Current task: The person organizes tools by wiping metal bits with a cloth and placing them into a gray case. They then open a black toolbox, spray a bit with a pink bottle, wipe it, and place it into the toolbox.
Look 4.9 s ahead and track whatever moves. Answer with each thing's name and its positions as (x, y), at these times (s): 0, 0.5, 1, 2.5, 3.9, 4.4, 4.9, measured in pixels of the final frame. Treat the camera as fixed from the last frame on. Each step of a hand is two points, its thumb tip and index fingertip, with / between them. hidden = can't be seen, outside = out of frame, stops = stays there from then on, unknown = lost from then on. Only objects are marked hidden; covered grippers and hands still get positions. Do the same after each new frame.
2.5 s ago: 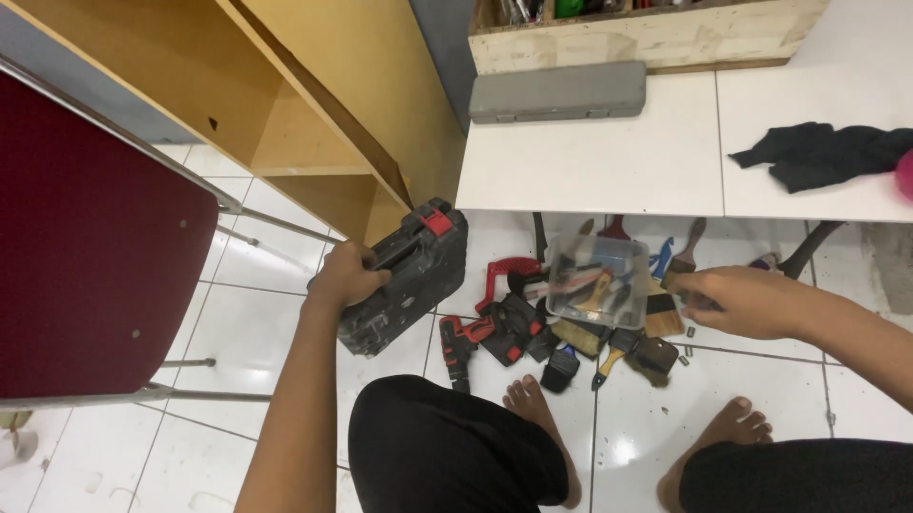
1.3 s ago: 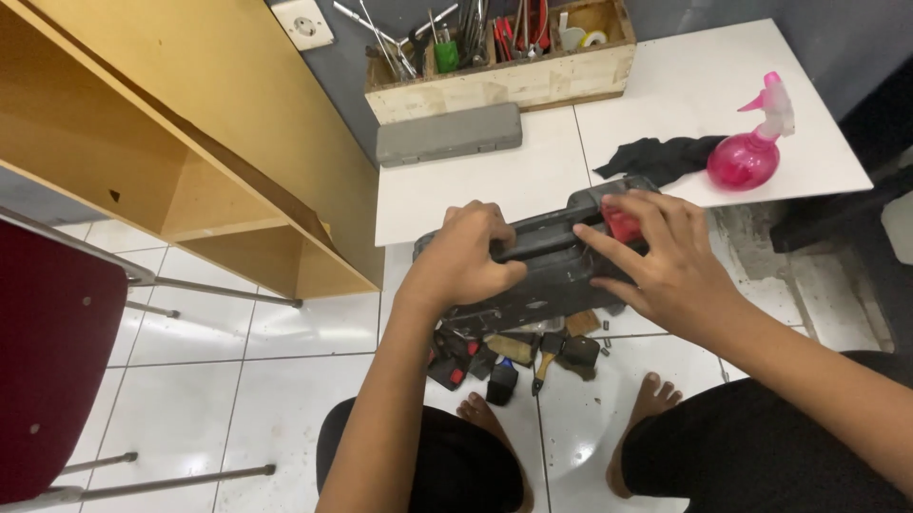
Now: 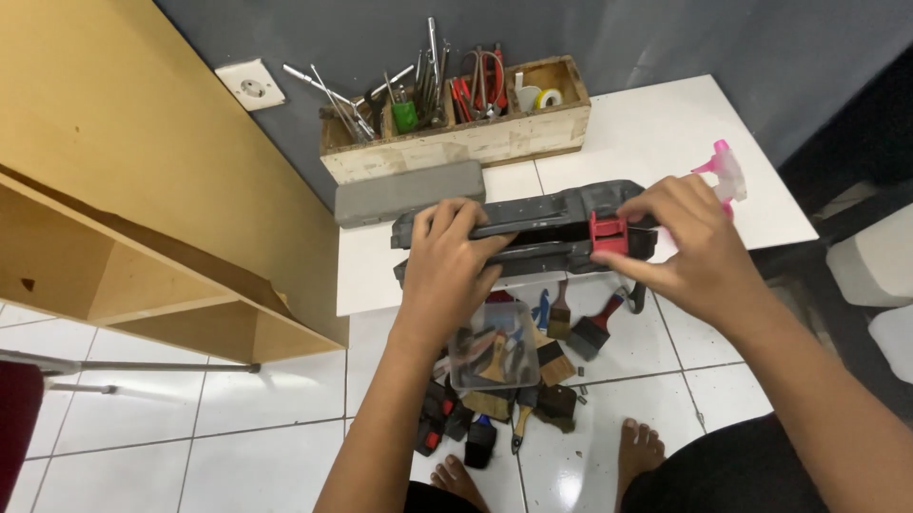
black toolbox with red latches: (525, 237) (511, 242) (509, 249) (505, 254) (517, 270) (516, 289) (504, 268)
left hand: (498, 265)/(510, 234) (474, 276)/(494, 254) (474, 283)/(493, 263) (433, 309)/(422, 259) (407, 247)/(409, 248) (406, 243)/(411, 245) (389, 198)/(392, 200)
right hand: (600, 263)/(622, 220) (584, 263)/(578, 252) (593, 210)/(591, 201) (567, 284)/(550, 206) (559, 338)/(523, 311) (554, 383)/(527, 333) (544, 367)/(515, 327)

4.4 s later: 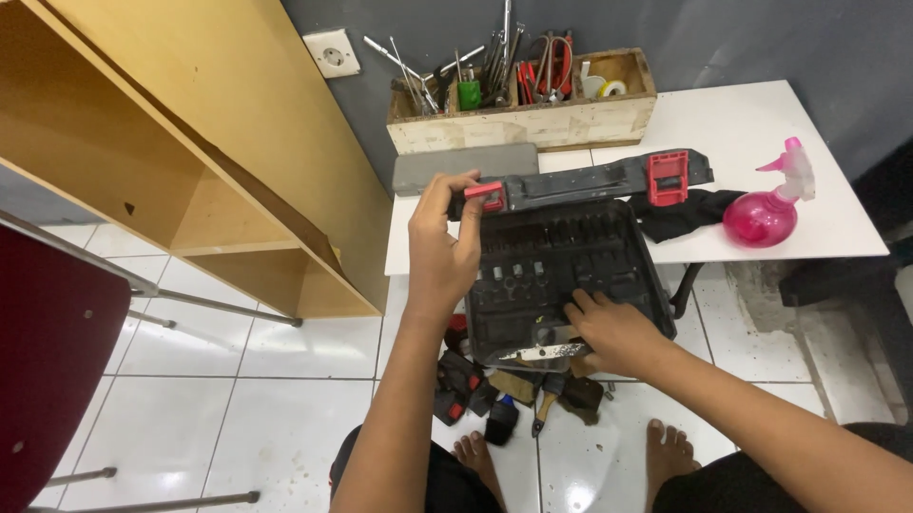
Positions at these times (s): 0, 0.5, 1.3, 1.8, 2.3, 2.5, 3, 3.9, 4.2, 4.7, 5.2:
black toolbox with red latches: (568, 256) (558, 234) (549, 179) (514, 240) (506, 258) (510, 268) (512, 267) (508, 274) stops
flat gray case: (465, 165) (465, 165) (465, 165) (465, 165) (465, 165) (465, 165) (465, 165) (465, 165) (472, 124) (478, 144) (553, 141)
black cloth: (688, 212) (688, 212) (688, 212) (688, 212) (688, 212) (688, 212) (688, 212) (686, 165) stops
left hand: (477, 189)/(481, 193) (475, 137)/(477, 141) (440, 57)/(445, 64) (337, 184)/(338, 185) (326, 242)/(325, 251) (374, 265)/(341, 269) (371, 269)/(339, 272) (375, 278)/(355, 283) (376, 282)/(356, 282) (372, 288)/(359, 295) (370, 284)/(361, 289)
right hand: (590, 359)/(568, 309) (580, 346)/(556, 304) (611, 303)/(586, 284) (688, 295)/(634, 248) (666, 256)/(644, 249) (658, 258)/(646, 241) (679, 235)/(674, 194) (664, 163)/(671, 159) (512, 165)/(542, 153) (537, 186)/(546, 161) (558, 193)/(545, 143)

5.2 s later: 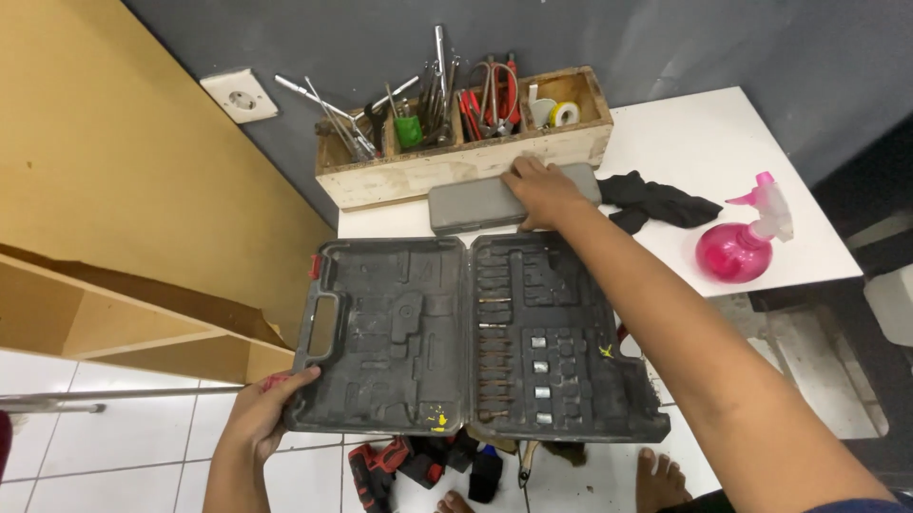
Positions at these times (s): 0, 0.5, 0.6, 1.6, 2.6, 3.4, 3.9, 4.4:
black toolbox with red latches: (471, 338) (470, 337) (469, 338) (462, 344) (463, 347) (476, 318) (475, 319) (480, 310)
flat gray case: (511, 198) (520, 200) (520, 194) (712, 144) (692, 143) stops
black cloth: (656, 201) (656, 201) (656, 201) (656, 201) (656, 201) (656, 201) (646, 201) (678, 210)
left hand: (318, 371)/(309, 377) (317, 364)/(306, 364) (316, 365)/(307, 365) (315, 367)/(312, 367) (314, 363)/(307, 363) (333, 353)/(324, 355) stops
right hand: (522, 232)/(502, 177) (527, 236)/(506, 174) (526, 233)/(507, 172) (711, 172)/(705, 127) (791, 261)/(771, 201) (747, 266)/(828, 222) (646, 230)/(628, 194) (668, 233)/(694, 186)

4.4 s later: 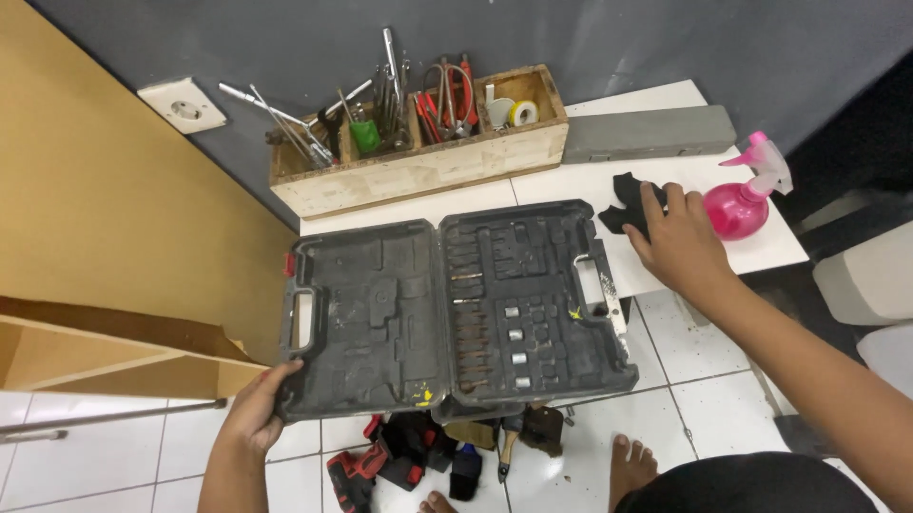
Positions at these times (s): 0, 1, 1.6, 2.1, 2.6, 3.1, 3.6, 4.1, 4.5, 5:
black toolbox with red latches: (448, 313) (469, 260) (467, 261) (462, 273) (473, 308) stops
black cloth: (635, 205) (657, 254) stops
clear plastic container: hidden (459, 391) (459, 391) (459, 391) (459, 391) (467, 377) (540, 369) (646, 371) (650, 379) (643, 386)
left hand: (300, 362)/(292, 366) (328, 314)/(300, 332) (321, 321)/(309, 307) (332, 321)/(294, 297) (503, 416)/(495, 430) (439, 415)/(429, 410) (510, 415)/(515, 415) (526, 456)/(524, 459) (509, 468)/(513, 466) (526, 448)/(529, 445)
right hand: (627, 228)/(649, 181) (619, 235)/(627, 234) (625, 241)/(628, 224) (616, 243)/(628, 237) (525, 420)/(531, 425) (508, 401)/(524, 395) (587, 381)/(590, 378) (704, 406)/(717, 397) (700, 407)/(712, 406) (555, 379)/(554, 374)

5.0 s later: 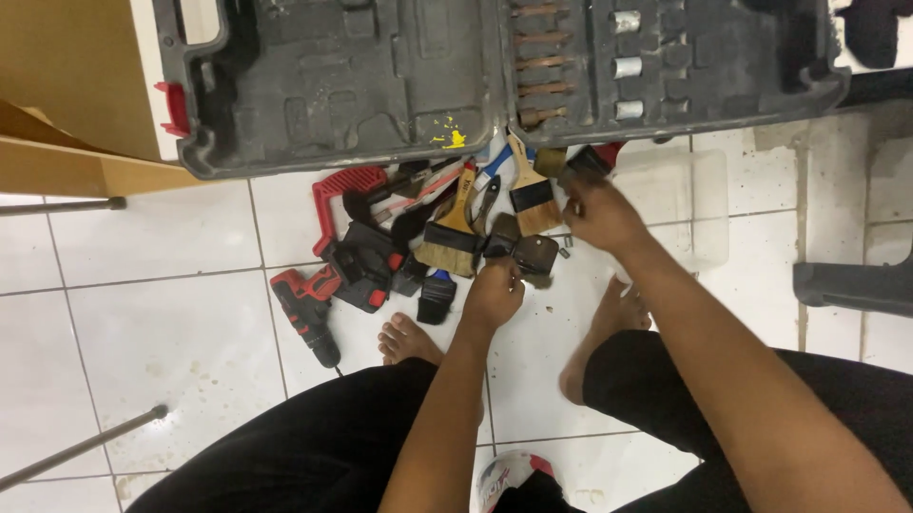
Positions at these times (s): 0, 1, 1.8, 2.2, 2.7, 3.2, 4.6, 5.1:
pink spray bottle: outside outside outside outside outside (687, 341) (609, 413) outside
small metal socket bit: hidden hidden (498, 216) (504, 221) (482, 220) (408, 223) (465, 240) (462, 246)
left hand: (514, 281)/(517, 277) (516, 228)/(519, 235) (517, 258)/(533, 246) (525, 254)/(546, 245) (494, 294)/(513, 294) (379, 299)/(406, 284) (451, 317)/(478, 295) (463, 306)/(486, 291)
right hand: (567, 205)/(565, 198) (515, 234)/(513, 221) outside outside outside (718, 399)/(635, 273) (569, 440)/(515, 398) outside

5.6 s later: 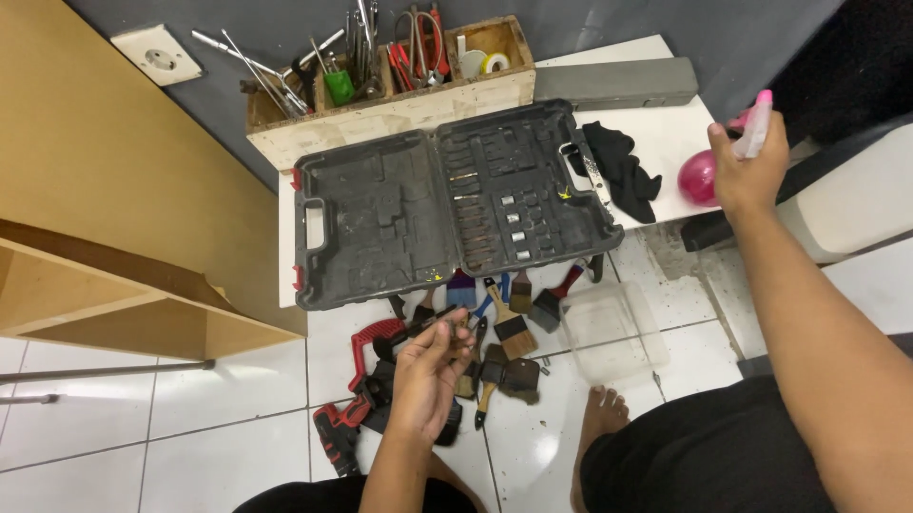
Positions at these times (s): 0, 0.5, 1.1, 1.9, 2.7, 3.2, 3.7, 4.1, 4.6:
black cloth: (622, 170) (622, 170) (617, 167) (481, 314) (445, 331) (459, 352) (460, 369) (455, 370) (454, 380)
small metal socket bit: (456, 323) (447, 325) (449, 323) (450, 331) (435, 333) (434, 345) (430, 342) stops
left hand: (447, 325)/(464, 312) (447, 329)/(458, 315) (450, 331)/(458, 312) (450, 334)/(453, 327) (440, 336)/(441, 338) (436, 345)/(437, 343) (432, 339)/(435, 332) (426, 342)/(435, 337) (429, 346)/(436, 342)
right hand: (716, 128)/(737, 123) (684, 168)/(731, 149) (653, 202)/(619, 156) (512, 301)/(500, 292) (449, 325)/(446, 314) (448, 330)/(442, 341) (439, 334)/(438, 352) (440, 340)/(435, 351) (428, 342)/(426, 362)

